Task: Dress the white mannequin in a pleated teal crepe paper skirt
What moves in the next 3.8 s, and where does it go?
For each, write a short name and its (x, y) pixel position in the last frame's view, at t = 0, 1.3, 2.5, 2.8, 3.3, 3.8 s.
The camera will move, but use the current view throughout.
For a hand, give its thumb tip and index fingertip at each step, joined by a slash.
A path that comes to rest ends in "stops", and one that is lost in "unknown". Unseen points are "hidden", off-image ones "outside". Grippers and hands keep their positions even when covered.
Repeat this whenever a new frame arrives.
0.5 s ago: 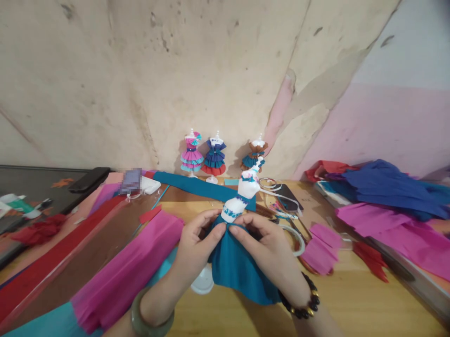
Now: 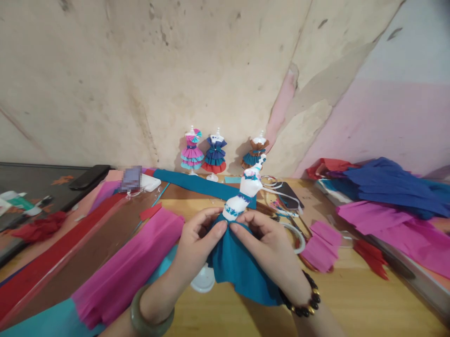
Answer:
white miniature mannequin: (238, 205) (227, 199) (240, 205) (240, 207) (237, 210) (234, 211)
teal crepe paper skirt: (236, 262) (219, 231) (232, 257) (232, 261) (233, 263) (232, 265)
left hand: (226, 222)/(223, 212) (216, 211)/(214, 207) (224, 218)/(230, 218) (224, 221)/(224, 214) (229, 227)/(221, 222) (225, 228)/(220, 215)
right hand: (233, 224)/(235, 231) (206, 273)/(197, 266) (234, 225)/(239, 207) (236, 227)/(240, 206) (234, 229)/(239, 208) (236, 227)/(238, 226)

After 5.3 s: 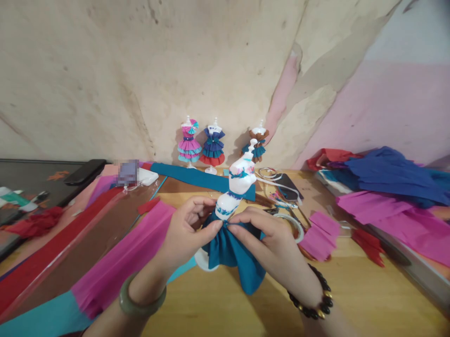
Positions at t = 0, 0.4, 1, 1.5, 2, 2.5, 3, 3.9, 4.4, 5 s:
white miniature mannequin: (229, 202) (229, 202) (231, 202) (216, 190) (214, 191) (215, 190) (222, 197) (224, 198) (225, 199) (229, 201)
teal crepe paper skirt: (233, 248) (234, 248) (234, 249) (220, 232) (209, 230) (210, 225) (219, 246) (219, 245) (219, 251) (219, 252)
left hand: (220, 221)/(213, 207) (222, 221)/(214, 208) (229, 222)/(216, 210) (212, 202)/(202, 198) (211, 202)/(204, 200) (209, 202)/(202, 199) (218, 211)/(211, 203) (219, 212)/(214, 201) (220, 212)/(215, 201) (223, 216)/(217, 205)
right hand: (231, 226)/(227, 228) (231, 223)/(231, 227) (231, 222)/(231, 226) (228, 253)/(225, 222) (218, 252)/(207, 245) (204, 264)/(201, 256) (229, 219)/(233, 219) (226, 226)/(230, 230) (228, 225)/(222, 227) (226, 223)/(228, 228)

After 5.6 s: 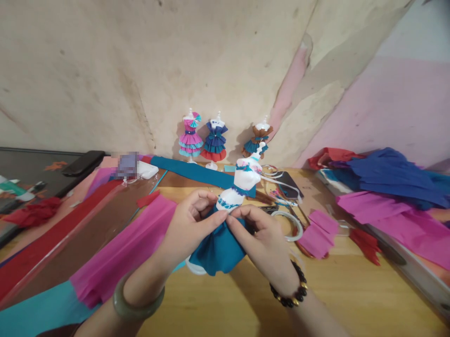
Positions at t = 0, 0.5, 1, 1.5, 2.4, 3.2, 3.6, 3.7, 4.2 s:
white miniature mannequin: (232, 198) (216, 188) (214, 186) (217, 189) (225, 194) (232, 198) (231, 198) (230, 196) (227, 193)
teal crepe paper skirt: (219, 246) (209, 229) (205, 224) (210, 225) (214, 243) (221, 248) (221, 248) (221, 246) (220, 243)
left hand: (229, 213)/(216, 203) (215, 197)/(203, 193) (211, 196)/(201, 192) (212, 196)/(205, 192) (218, 205)/(215, 194) (225, 208)/(229, 197) (227, 214)/(228, 199) (225, 212)/(227, 197) (222, 208)/(223, 193)
right hand: (229, 218)/(229, 225) (216, 250)/(215, 221) (217, 251)/(198, 238) (201, 264)/(189, 257) (223, 223)/(231, 231) (226, 216)/(236, 227) (227, 216)/(236, 226) (227, 217)/(233, 226) (228, 221)/(223, 218)

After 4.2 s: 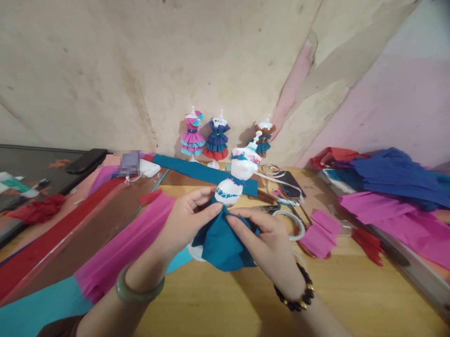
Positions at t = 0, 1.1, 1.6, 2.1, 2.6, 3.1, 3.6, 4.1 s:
white miniature mannequin: (230, 191) (236, 194) (233, 196) (226, 190) (215, 185) (216, 186) (215, 186) (220, 187)
teal crepe paper skirt: (223, 241) (222, 241) (222, 244) (220, 233) (208, 225) (215, 223) (215, 223) (218, 218)
left hand: (225, 206)/(226, 191) (229, 210)/(230, 196) (231, 210)/(227, 199) (225, 201)/(223, 195) (217, 194)/(212, 189) (214, 195)/(214, 195) (213, 194)/(213, 193) (215, 197)/(214, 193)
right hand: (231, 219)/(226, 216) (234, 215)/(236, 218) (231, 216)/(234, 221) (232, 215)/(235, 208) (225, 255)/(208, 231) (218, 249)/(205, 247) (220, 245)/(206, 239) (208, 253)/(203, 238)

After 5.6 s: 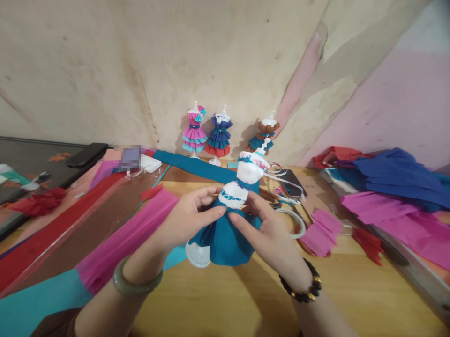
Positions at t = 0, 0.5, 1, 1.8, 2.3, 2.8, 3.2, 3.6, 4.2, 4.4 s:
white miniature mannequin: (235, 193) (234, 191) (235, 192) (237, 194) (233, 191) (237, 192) (239, 191) (240, 193) (224, 183) (219, 181)
teal crepe paper skirt: (225, 238) (227, 237) (227, 238) (230, 238) (230, 236) (232, 235) (233, 235) (234, 238) (222, 223) (218, 221)
left hand: (231, 209)/(233, 192) (229, 207)/(229, 190) (229, 207)/(229, 191) (230, 210)/(232, 192) (229, 209)/(230, 190) (231, 213)/(231, 191) (232, 215)/(233, 194) (239, 215)/(235, 197) (225, 197)/(222, 189) (221, 193)/(217, 188)
right hand: (232, 212)/(233, 195) (236, 218)/(232, 219) (238, 213)/(234, 213) (229, 220)/(234, 221) (233, 215)/(235, 220) (236, 215)/(231, 213) (238, 213)/(238, 212) (241, 213)/(242, 212) (231, 224)/(234, 203) (226, 244)/(224, 214)

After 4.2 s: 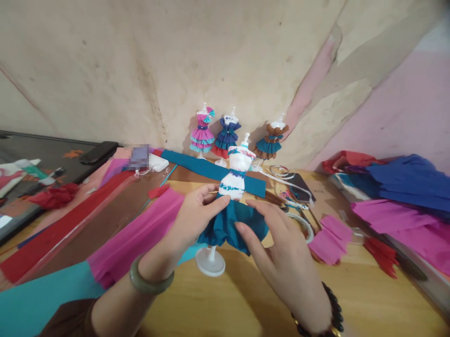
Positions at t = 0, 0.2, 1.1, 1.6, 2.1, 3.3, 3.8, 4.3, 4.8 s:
white miniature mannequin: (233, 184) (228, 182) (227, 182) (222, 178) (218, 175) (237, 187) (251, 206) stops
teal crepe paper skirt: (230, 224) (226, 222) (226, 213) (221, 215) (216, 216) (229, 236) (234, 251) (239, 253) (240, 246)
left hand: (234, 198)/(230, 190) (229, 193)/(225, 189) (224, 193)/(222, 191) (220, 187)/(217, 185) (217, 185)/(215, 184) (235, 201)/(233, 189) (247, 220)/(246, 209) (247, 222)/(241, 195) (243, 220)/(247, 202)
right hand: (240, 226)/(243, 204) (235, 245)/(233, 215) (211, 250)/(202, 246) (230, 237)/(218, 230) (225, 250)/(217, 254) (262, 220)/(264, 199) (257, 208)/(247, 205) (256, 204)/(247, 203) (253, 204)/(245, 200)

